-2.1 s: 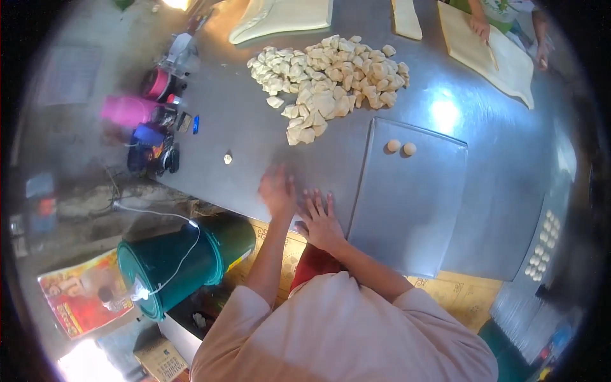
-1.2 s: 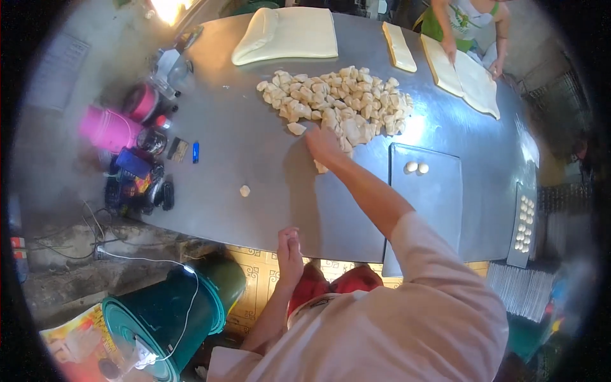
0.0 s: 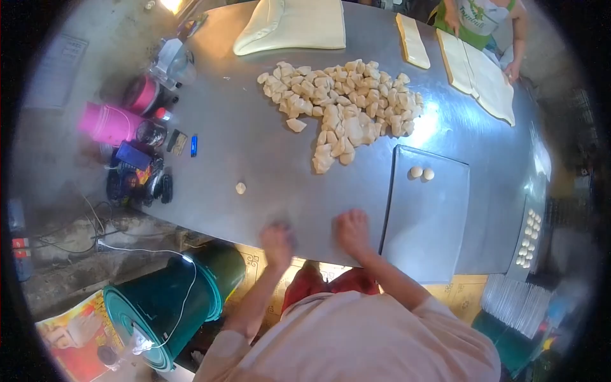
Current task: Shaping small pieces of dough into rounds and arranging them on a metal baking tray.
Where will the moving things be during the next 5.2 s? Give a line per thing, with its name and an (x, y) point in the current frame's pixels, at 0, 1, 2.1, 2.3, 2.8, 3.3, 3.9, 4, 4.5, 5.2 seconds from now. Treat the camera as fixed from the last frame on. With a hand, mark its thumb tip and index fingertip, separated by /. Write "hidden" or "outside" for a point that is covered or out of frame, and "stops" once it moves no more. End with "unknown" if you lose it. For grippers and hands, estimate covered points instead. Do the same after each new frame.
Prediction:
small dough piece: hidden hidden hidden (340, 104) (293, 245) (281, 205) (287, 200) (288, 199) (293, 196) hidden
small dough piece: hidden hidden hidden hidden (352, 124) (370, 156) (349, 200) (345, 208) (326, 243) hidden
left hand: (287, 213)/(286, 205) (296, 200)/(289, 190) (348, 135)/(347, 125) (338, 111)/(337, 103) (300, 235)/(297, 234) (290, 198)/(294, 197) (345, 208)/(345, 199) (341, 212)/(339, 203) (289, 206)/(286, 200) (288, 212)/(286, 209)
right hand: (334, 211)/(334, 205) (322, 203)/(322, 197) (423, 205)/(426, 208) (419, 209)/(422, 215) (349, 128)/(355, 123) (380, 148)/(377, 150) (343, 206)/(324, 203) (346, 209)/(321, 208) (331, 229)/(323, 239) (327, 218)/(331, 208)

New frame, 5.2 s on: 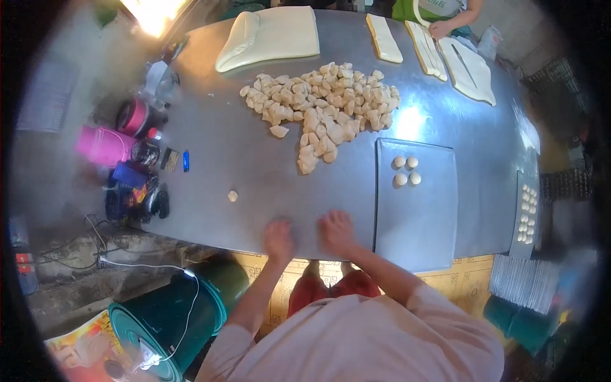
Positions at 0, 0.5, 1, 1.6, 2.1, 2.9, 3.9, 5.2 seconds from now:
small dough piece: hidden hidden hidden (329, 215) (408, 192) (415, 193) stops
left hand: (281, 216)/(279, 213) (288, 208)/(286, 202) (283, 208)/(282, 202) (286, 215)/(283, 202) (397, 202)/(396, 193) (321, 157)/(315, 148) (285, 205)/(281, 202) (296, 209)/(294, 202)
right hand: (319, 217)/(321, 207) (317, 218)/(316, 210) (323, 213)/(323, 208) (325, 218)/(328, 213) (405, 200)/(408, 189) (397, 206)/(398, 200) (331, 206)/(335, 204) (324, 221)/(322, 212)

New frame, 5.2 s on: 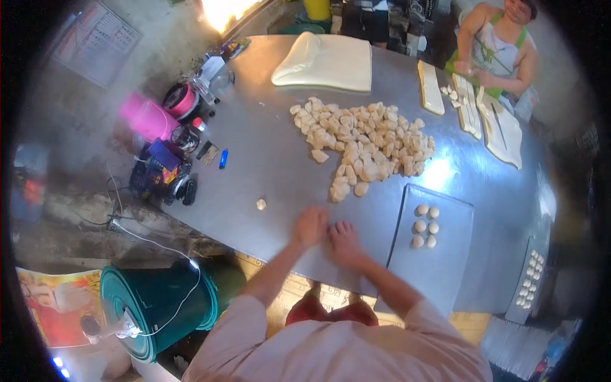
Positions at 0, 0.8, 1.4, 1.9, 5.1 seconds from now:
small dough piece: hidden hidden (405, 254) (419, 257) (425, 261)
left hand: (316, 232)/(316, 226) (315, 239)/(310, 230) (404, 262)/(406, 250) (315, 226)/(313, 221) unknown
right hand: (340, 250)/(340, 241) (332, 251)/(332, 245) (408, 266)/(415, 254) (460, 273)/(462, 272) (429, 262)/(428, 260)

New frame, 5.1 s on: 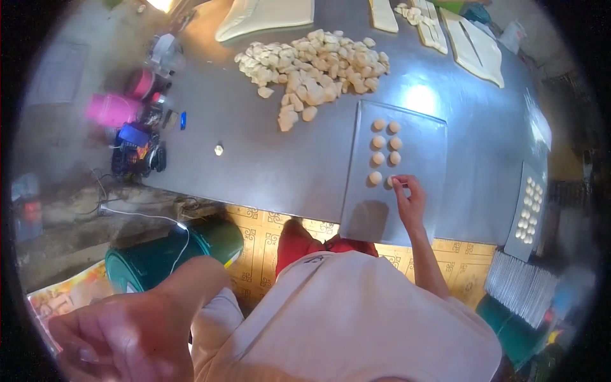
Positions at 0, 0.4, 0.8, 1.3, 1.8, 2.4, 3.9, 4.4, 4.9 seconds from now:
small dough piece: (265, 92) (265, 92) (270, 94) (258, 139) hidden hidden (372, 193) stops
small dough piece: (309, 114) (309, 114) (313, 119) hidden hidden hidden (390, 195) stops
small dough piece: (286, 121) (286, 121) (286, 121) (286, 121) (286, 121) (286, 121) (286, 121) (300, 159) (323, 146)
small dough piece: hidden hidden hidden hidden hidden hidden hidden (289, 162) (255, 163)
right hand: (395, 181)/(395, 180) (349, 158)/(350, 156) (316, 126)/(318, 121) (311, 156)/(315, 150) (314, 167)/(316, 160) (302, 171)/(305, 168) (394, 200)/(399, 194) (306, 163)/(306, 156) (327, 146)/(319, 144)

